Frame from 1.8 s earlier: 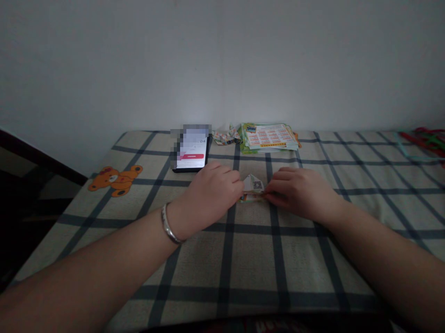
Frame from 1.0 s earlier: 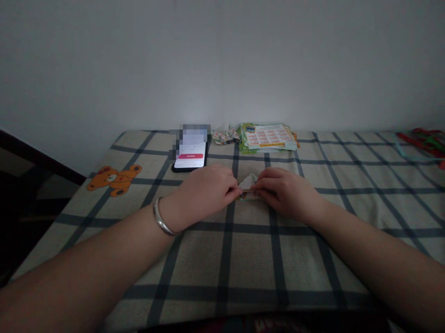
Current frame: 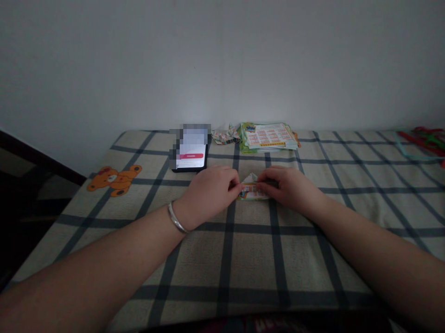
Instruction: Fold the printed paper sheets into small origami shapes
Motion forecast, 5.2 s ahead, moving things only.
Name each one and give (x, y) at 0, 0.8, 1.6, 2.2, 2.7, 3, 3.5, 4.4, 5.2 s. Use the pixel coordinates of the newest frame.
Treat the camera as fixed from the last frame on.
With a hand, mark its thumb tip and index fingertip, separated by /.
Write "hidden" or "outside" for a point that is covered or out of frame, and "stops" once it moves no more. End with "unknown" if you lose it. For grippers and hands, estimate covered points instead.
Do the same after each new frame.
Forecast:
left hand: (242, 186)/(234, 190) (243, 194)/(238, 192) (247, 187)/(241, 190) (243, 184)/(236, 185) (242, 185)/(242, 183) (244, 192)/(248, 192) (239, 197)/(245, 195) (242, 195)/(253, 192) (240, 197)/(247, 195)
right hand: (260, 185)/(258, 187) (275, 192)/(275, 196) (257, 184)/(258, 186) (257, 184)/(262, 187) (259, 184)/(262, 185) (260, 182)/(261, 184) (264, 192)/(253, 192) (279, 189)/(276, 195) (268, 193)/(254, 193)

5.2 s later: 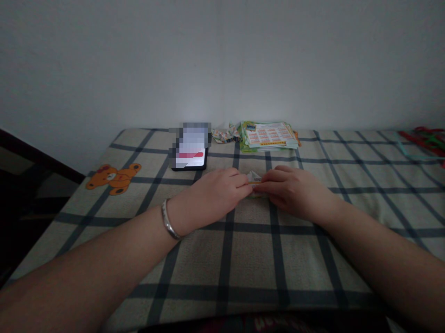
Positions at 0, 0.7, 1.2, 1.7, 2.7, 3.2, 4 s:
left hand: (240, 196)/(247, 194) (232, 191)/(231, 194) (227, 191)/(227, 195) (230, 191)/(228, 195) (236, 189)/(239, 181) (236, 190)/(238, 189) (234, 189)/(243, 193)
right hand: (268, 192)/(254, 192) (279, 189)/(272, 195) (282, 190)/(277, 195) (286, 184)/(281, 190) (264, 188)/(259, 181) (263, 188)/(257, 181) (267, 195)/(260, 195)

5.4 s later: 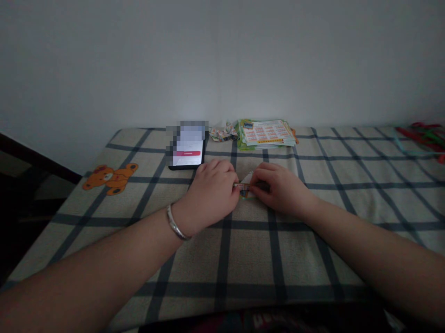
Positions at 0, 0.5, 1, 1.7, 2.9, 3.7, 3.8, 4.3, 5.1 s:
small folded printed paper: (246, 184) (248, 183) (250, 178) (248, 179) (250, 170) (249, 177) (249, 177) (255, 187) (251, 186)
left hand: (239, 187)/(235, 188) (235, 185)/(235, 186) (237, 179)/(243, 175) (240, 180)/(245, 167) (239, 172)/(239, 170) (242, 182)/(248, 176) (243, 183)/(247, 177) (241, 186)/(249, 186) (246, 204)/(249, 184)
right hand: (253, 187)/(255, 190) (263, 182)/(263, 184) (264, 176)/(260, 173) (259, 180)/(259, 181) (262, 174)/(260, 167) (259, 191)/(261, 189) (256, 195)/(259, 189) (270, 179)/(255, 173) (261, 184)/(258, 176)

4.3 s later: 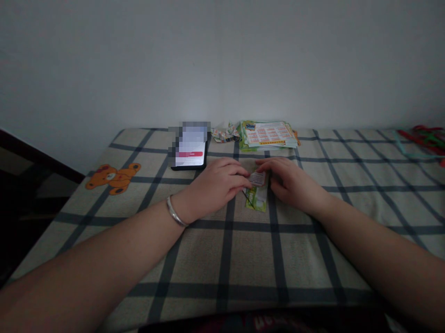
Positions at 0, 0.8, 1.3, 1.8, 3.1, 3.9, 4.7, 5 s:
small folded printed paper: (257, 188) (253, 188) (251, 186) (252, 183) (253, 181) (250, 179) (253, 179) (254, 179)
left hand: (243, 187)/(251, 187) (248, 205)/(251, 185) (244, 201)/(245, 184) (244, 199)/(241, 187) (243, 185)/(238, 185) (243, 182)/(239, 184) (246, 189)/(249, 189) (243, 191)/(249, 189)
right hand: (272, 181)/(257, 175) (263, 186)/(260, 177) (263, 192)/(259, 182) (266, 192)/(263, 192) (267, 185)/(271, 188) (260, 180)/(265, 183) (267, 179)/(261, 181) (275, 181)/(264, 184)

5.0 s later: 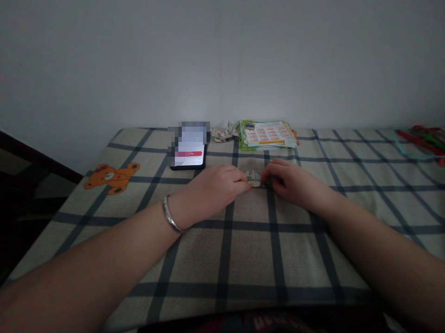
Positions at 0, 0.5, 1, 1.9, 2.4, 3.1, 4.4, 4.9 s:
left hand: (243, 190)/(248, 189) (241, 191)/(248, 189) (241, 189)/(245, 189) (245, 190)/(247, 189) (244, 189)/(253, 185) (246, 189)/(248, 189) (234, 182)/(243, 189) (240, 189)/(246, 182)
right hand: (275, 181)/(263, 184) (271, 183)/(264, 181) (271, 186)/(271, 186) (272, 179)/(274, 181) (273, 181)/(277, 184) (273, 183)/(280, 185) (266, 188)/(247, 188) (264, 187)/(250, 178)

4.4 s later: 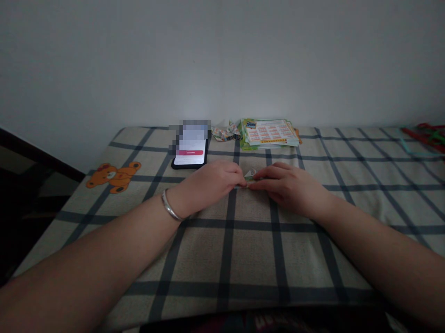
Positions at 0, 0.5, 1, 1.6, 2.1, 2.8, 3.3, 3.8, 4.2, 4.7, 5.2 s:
left hand: (235, 181)/(244, 188) (241, 188)/(247, 181) (242, 191)/(235, 192) (241, 186)/(234, 188) (239, 184)/(234, 187) (242, 190)/(242, 191) (235, 189)/(238, 191) (233, 190)/(234, 192) (232, 189)/(233, 191) (235, 190)/(236, 193) (231, 184)/(232, 191)
right hand: (268, 187)/(248, 187) (265, 186)/(251, 177) (261, 191)/(261, 193) (256, 186)/(257, 189) (258, 188)/(252, 189) (261, 190)/(255, 192) (279, 189)/(271, 192) (290, 185)/(286, 192) (268, 186)/(264, 176) (256, 184)/(262, 175) (264, 186)/(265, 177)

